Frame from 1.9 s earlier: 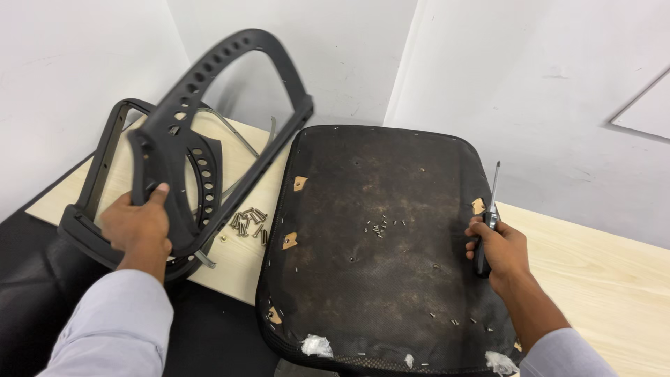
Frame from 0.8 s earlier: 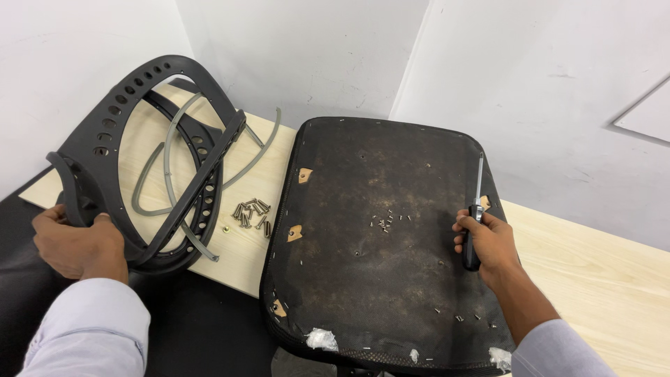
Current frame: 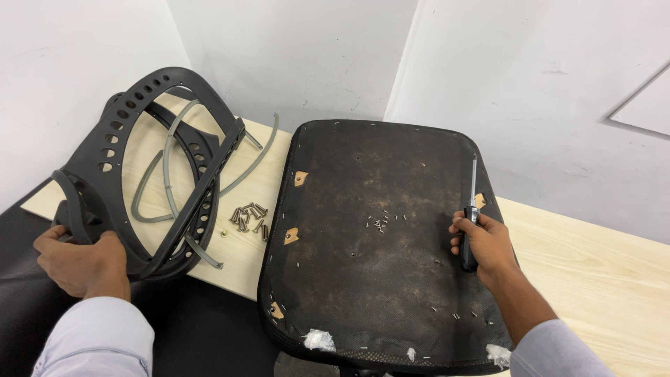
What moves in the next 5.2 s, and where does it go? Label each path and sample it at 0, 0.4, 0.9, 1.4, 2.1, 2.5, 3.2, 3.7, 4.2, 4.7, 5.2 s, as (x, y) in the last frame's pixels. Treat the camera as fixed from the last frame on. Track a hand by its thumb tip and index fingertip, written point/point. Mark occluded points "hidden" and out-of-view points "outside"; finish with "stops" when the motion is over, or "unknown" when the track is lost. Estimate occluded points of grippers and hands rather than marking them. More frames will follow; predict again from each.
black-handled screwdriver: (471, 216) (473, 217) (480, 207) (459, 201) (458, 231) (457, 240) (447, 251) (441, 256) (441, 259) (436, 263) (436, 263)
left hand: (111, 241)/(62, 235) (120, 242)/(61, 239) (95, 222)/(51, 207) (262, 193)/(242, 171) (343, 244)/(327, 215) (340, 253)/(327, 222) (323, 297)/(291, 259) (352, 283)/(323, 246) (388, 243)/(372, 204) (391, 234)/(368, 200) (290, 232)/(278, 206)
right hand: (458, 219)/(454, 220) (459, 221)/(455, 221) (464, 225)/(468, 205) (447, 234)/(459, 207) (453, 269)/(469, 234) (457, 277)/(471, 245) (449, 290)/(463, 260) (447, 295)/(459, 265) (447, 299)/(458, 267) (443, 304)/(452, 275) (438, 300)/(456, 275)

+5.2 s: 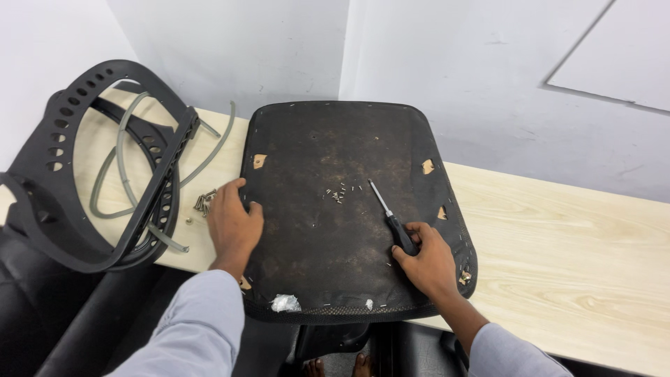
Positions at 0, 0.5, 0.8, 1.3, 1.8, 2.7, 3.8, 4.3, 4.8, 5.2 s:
black plastic backrest frame with holes: (103, 165) (104, 167) (107, 167) (99, 168) (103, 181) (112, 185) stops
black-handled screwdriver: (392, 219) (393, 218) (393, 219) (394, 220) (391, 219) (393, 213) (426, 207) (334, 178) (296, 190) (297, 193)
left hand: (255, 203)/(241, 180) (165, 211)/(143, 203) (161, 219)/(149, 219) (150, 205)/(142, 206) (161, 230)/(146, 210) (215, 205)/(174, 166) (375, 203)/(355, 174) (340, 172)/(344, 182) (302, 184)/(307, 193) (303, 187)/(306, 195)
right hand: (395, 250)/(410, 228) (397, 250)/(408, 234) (397, 251)/(409, 236) (397, 252)/(409, 238) (389, 249)/(414, 222) (399, 250)/(418, 221) (432, 235)/(438, 222) (367, 198)/(376, 178) (342, 191)/(348, 160) (335, 199)/(339, 174)

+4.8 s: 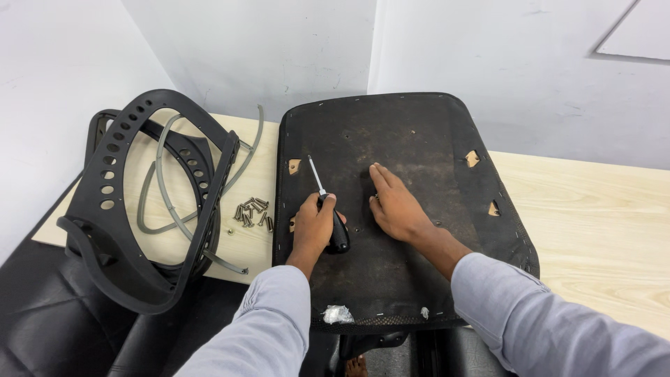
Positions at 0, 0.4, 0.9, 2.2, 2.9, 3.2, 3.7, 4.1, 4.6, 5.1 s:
black-handled screwdriver: (325, 201) (326, 204) (324, 203) (329, 202) (371, 202) (369, 203) (368, 203) (356, 203) stops
bunch of small screws: (371, 199) (372, 200) (372, 201) (418, 217) (548, 241) (546, 248) (547, 248) (549, 246) stops
left hand: (331, 195)/(336, 203) (332, 197)/(335, 205) (331, 197)/(333, 204) (338, 199)/(339, 202) (387, 210)/(379, 205) (384, 210)/(376, 206) (382, 210)/(375, 206) (370, 206)/(370, 204) (367, 209)/(366, 208) (368, 210)/(368, 209)
right hand: (372, 199)/(376, 165) (365, 207)/(367, 181) (379, 218)/(366, 202) (416, 221)/(418, 218) (545, 244)/(550, 242) (544, 253)/(545, 247) (544, 257)/(541, 242) (495, 209)/(488, 197) (409, 247)/(391, 225) (406, 244)/(405, 245)

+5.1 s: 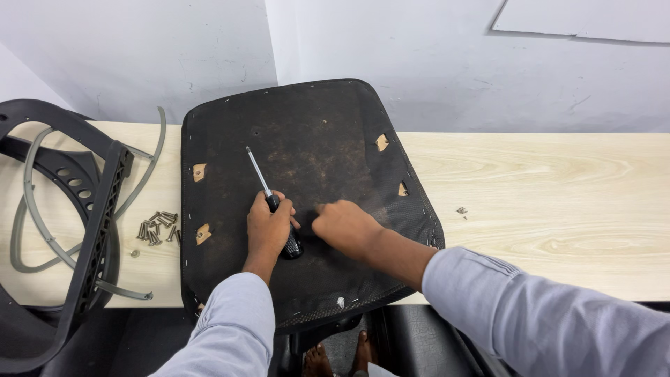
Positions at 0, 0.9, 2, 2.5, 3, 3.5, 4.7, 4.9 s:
pinch of small screws: (318, 217) (453, 197) hidden (457, 208) (457, 208) (457, 208) hidden hidden
few small screws: (379, 255) (379, 255) (379, 255) (370, 252) (362, 254) (361, 261) (466, 198) (465, 204)
right hand: (331, 229)/(330, 231) (449, 197)/(455, 196) (408, 234)/(403, 225) (375, 252)/(367, 245) (374, 257)/(347, 246) (378, 273)/(364, 266) (467, 202)/(469, 198) (468, 210)/(467, 204)

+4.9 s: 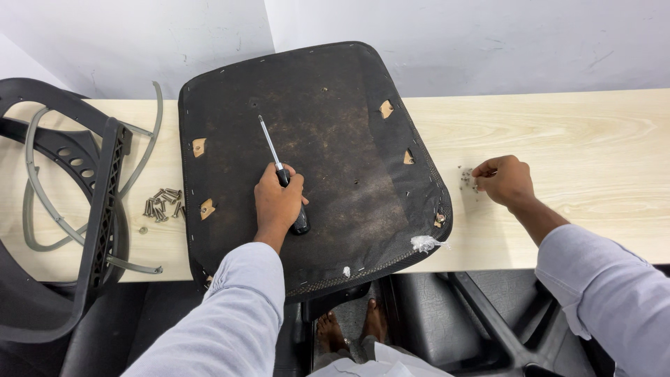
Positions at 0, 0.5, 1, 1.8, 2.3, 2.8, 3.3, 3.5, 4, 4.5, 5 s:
black-handled screwdriver: (283, 174) (283, 173) (283, 174) (299, 172) (434, 170) (534, 173) (502, 183) (500, 185) (501, 186) (482, 186) (484, 192)
left hand: (298, 176)/(297, 176) (299, 177)/(297, 177) (298, 178)/(297, 177) (315, 172)/(314, 172) (429, 149)/(440, 166) (439, 232)/(436, 211) (440, 232)/(441, 223) stops
right hand: (477, 184)/(476, 178) (433, 176)/(429, 170) (414, 196)/(407, 182) (483, 191)/(481, 184) (452, 200)/(459, 165) (562, 158)/(575, 132) (515, 175)/(532, 149) (515, 179)/(531, 151) (514, 183)/(550, 135) (487, 185)/(503, 136) (492, 176)/(492, 148)

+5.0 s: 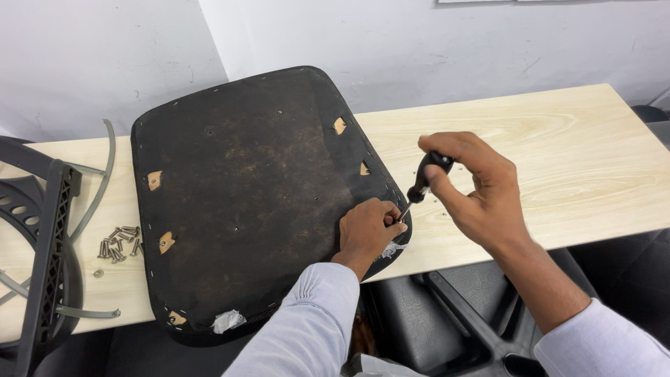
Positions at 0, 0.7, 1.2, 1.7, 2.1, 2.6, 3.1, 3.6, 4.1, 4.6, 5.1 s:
right hand: (427, 168)/(422, 143) (416, 181)/(414, 149) (429, 174)/(418, 136) (409, 180)/(407, 152) (415, 175)/(415, 137) (407, 179)/(407, 154) (425, 172)/(418, 139) (407, 179)/(407, 155) (423, 175)/(416, 147) (415, 176)/(418, 149) (426, 169)/(427, 135)

